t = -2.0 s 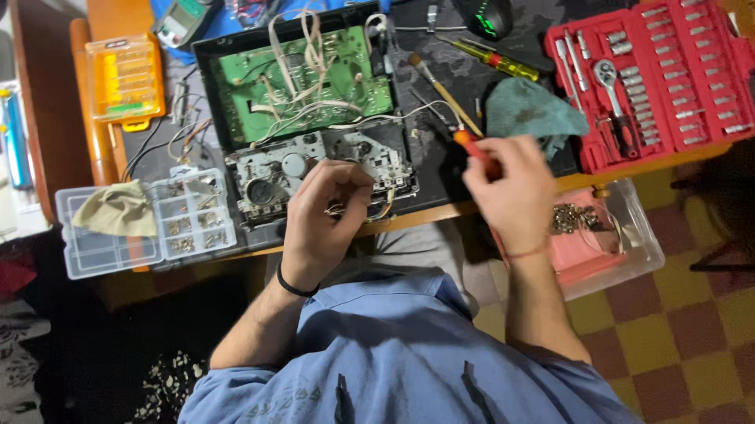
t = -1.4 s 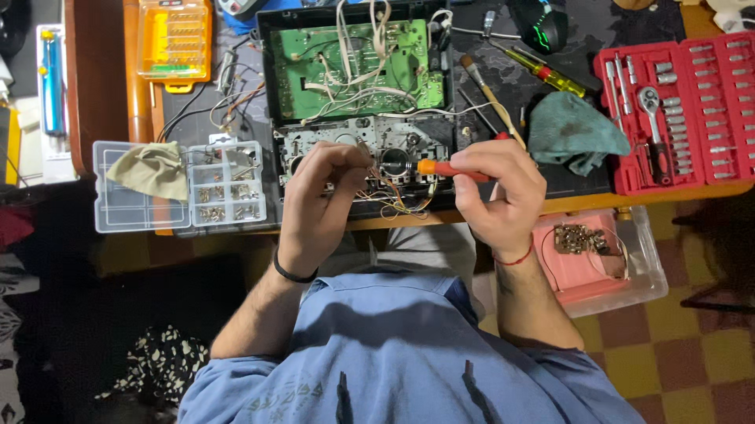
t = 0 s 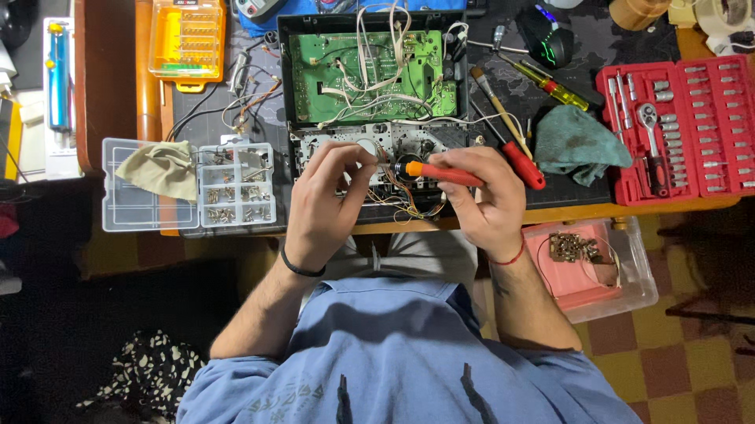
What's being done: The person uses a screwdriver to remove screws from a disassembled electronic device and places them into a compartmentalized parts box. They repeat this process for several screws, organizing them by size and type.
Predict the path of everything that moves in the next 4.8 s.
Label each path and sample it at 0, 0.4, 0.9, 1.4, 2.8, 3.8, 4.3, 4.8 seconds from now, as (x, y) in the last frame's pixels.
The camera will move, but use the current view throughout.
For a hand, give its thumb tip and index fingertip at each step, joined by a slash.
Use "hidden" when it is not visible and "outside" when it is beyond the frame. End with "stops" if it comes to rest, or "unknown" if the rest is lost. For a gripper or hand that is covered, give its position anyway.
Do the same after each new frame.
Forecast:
red and orange screwdriver: (434, 172) (434, 163) (449, 149) (451, 124) (434, 126) (421, 126) (400, 115) (396, 115)
left hand: (369, 164)/(369, 161) (366, 160)/(367, 157) (375, 150)/(377, 142) (401, 188)/(386, 112) (397, 184)/(386, 115) stops
right hand: (440, 178)/(448, 156) (430, 173)/(452, 150) (449, 155)/(465, 137) (447, 126)/(462, 107) (426, 130)/(442, 110) (412, 132)/(425, 108) (401, 120)/(399, 100) (393, 123)/(397, 106)

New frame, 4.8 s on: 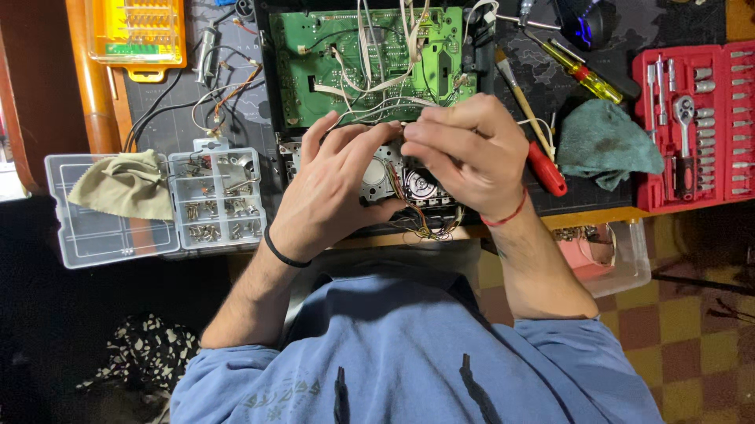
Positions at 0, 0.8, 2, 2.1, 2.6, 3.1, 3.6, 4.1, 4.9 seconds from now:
right hand: (407, 147)/(414, 130) (412, 145)/(409, 133) (418, 138)/(405, 145) (398, 155)/(408, 144) (414, 157)/(423, 138) (425, 131)/(418, 135) (405, 157)/(418, 142) (418, 156)/(419, 135) (420, 137)/(418, 138)

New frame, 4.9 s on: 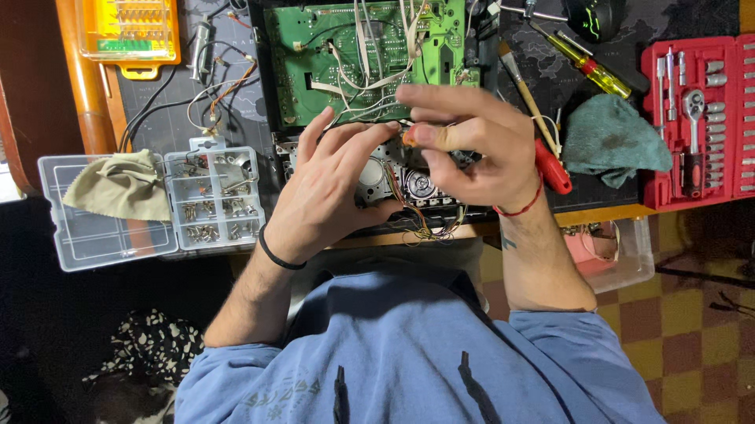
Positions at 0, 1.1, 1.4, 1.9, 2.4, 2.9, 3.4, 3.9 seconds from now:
red and orange screwdriver: (410, 138) (414, 143) (420, 136) (426, 135) (416, 142) stops
right hand: (423, 136)/(421, 139) (399, 161)/(430, 149) (413, 149)/(436, 141) (414, 153)/(437, 137) (415, 161)/(427, 145) (430, 147)/(436, 154) (407, 152)/(431, 140) (427, 156)/(427, 138)

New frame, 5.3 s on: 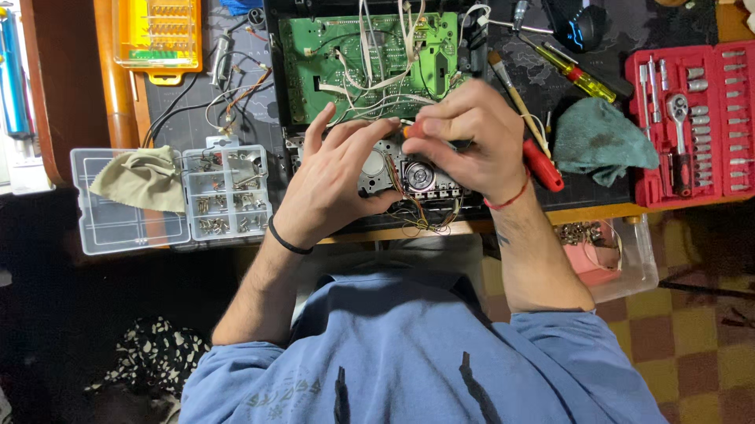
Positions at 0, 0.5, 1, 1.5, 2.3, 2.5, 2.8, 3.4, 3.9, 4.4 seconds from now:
red and orange screwdriver: (415, 131) (408, 132) (405, 133) (407, 133) (409, 127) (409, 125) (408, 132) (418, 126) (422, 125) (443, 112)
right hand: (402, 149)/(428, 133) (405, 149)/(412, 132) (410, 135)/(419, 141) (397, 148)/(416, 139) (398, 144)/(415, 133) (416, 125)/(420, 132) (419, 139)/(416, 139) (404, 147)/(431, 123) (432, 123)/(420, 111) (467, 106)/(459, 99)

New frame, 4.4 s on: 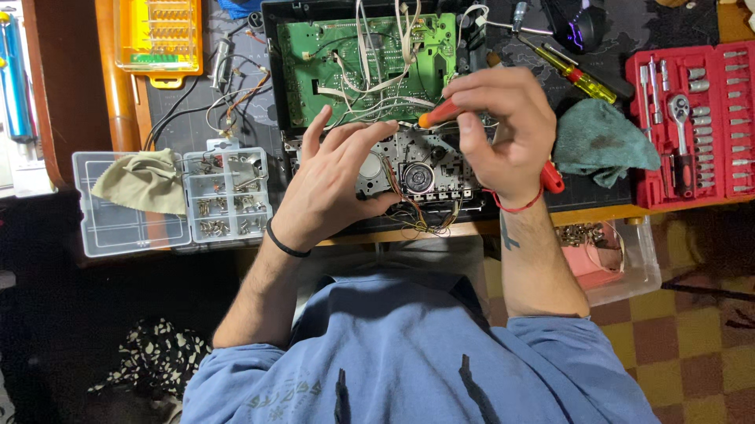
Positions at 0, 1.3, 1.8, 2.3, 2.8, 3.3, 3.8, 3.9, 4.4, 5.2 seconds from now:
red and orange screwdriver: (440, 113) (441, 140) (435, 159) (428, 163) (288, 215) (283, 197) (288, 192) (287, 192) (291, 192) (266, 187)
small metal screw: hidden (365, 180) (321, 192) (331, 192) (179, 205) (193, 187) hidden hidden hidden hidden
left hand: (397, 197)/(392, 127) (366, 175)/(356, 180) (319, 189)/(315, 188) (329, 190)/(326, 189) (178, 206)/(174, 204) (188, 186)/(187, 184) (200, 180)/(195, 184) (196, 182)/(192, 184) (173, 173)/(179, 177) (170, 203)/(171, 194)
right hand: (464, 107)/(455, 101) (481, 133)/(489, 114) (478, 161)/(497, 142) (459, 179)/(480, 169) (302, 235)/(318, 232) (295, 220)/(307, 216) (299, 212)/(315, 210) (300, 212)/(314, 209) (310, 218)/(318, 208) (286, 205)/(290, 195)

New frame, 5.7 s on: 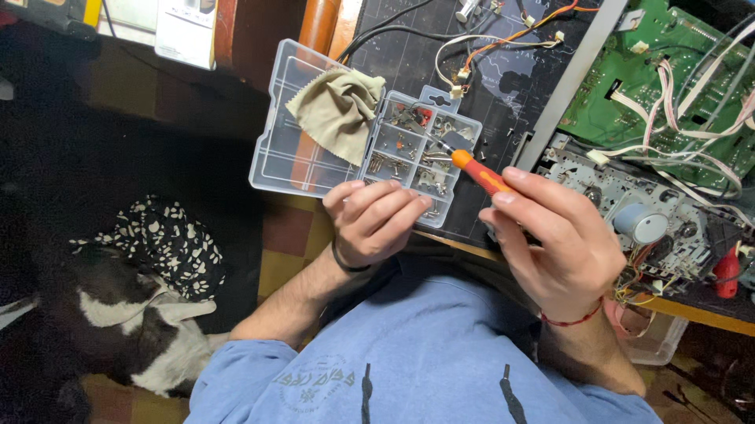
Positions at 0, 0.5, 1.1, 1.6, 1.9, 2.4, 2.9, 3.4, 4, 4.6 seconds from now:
red and orange screwdriver: (479, 173) (427, 157) (447, 158) (445, 159) (441, 153) (441, 155) (454, 153) (506, 175) (586, 224) (663, 280)
left hand: (417, 207)/(429, 200) (408, 202)/(429, 196) (417, 201)/(430, 196) (417, 200)/(430, 196) (416, 199)/(430, 195) (416, 199)/(430, 195) (417, 200)/(431, 195) (415, 202)/(429, 198) (497, 205)/(489, 192) (559, 229)/(564, 240)
right hand: (490, 208)/(501, 198) (446, 185)/(446, 166) (464, 173)/(469, 156) (463, 177)/(461, 143) (459, 172)/(456, 143) (457, 175)/(455, 143) (476, 172)/(482, 142) (539, 195)/(554, 157) (640, 256)/(651, 212) (725, 322)/(732, 279)

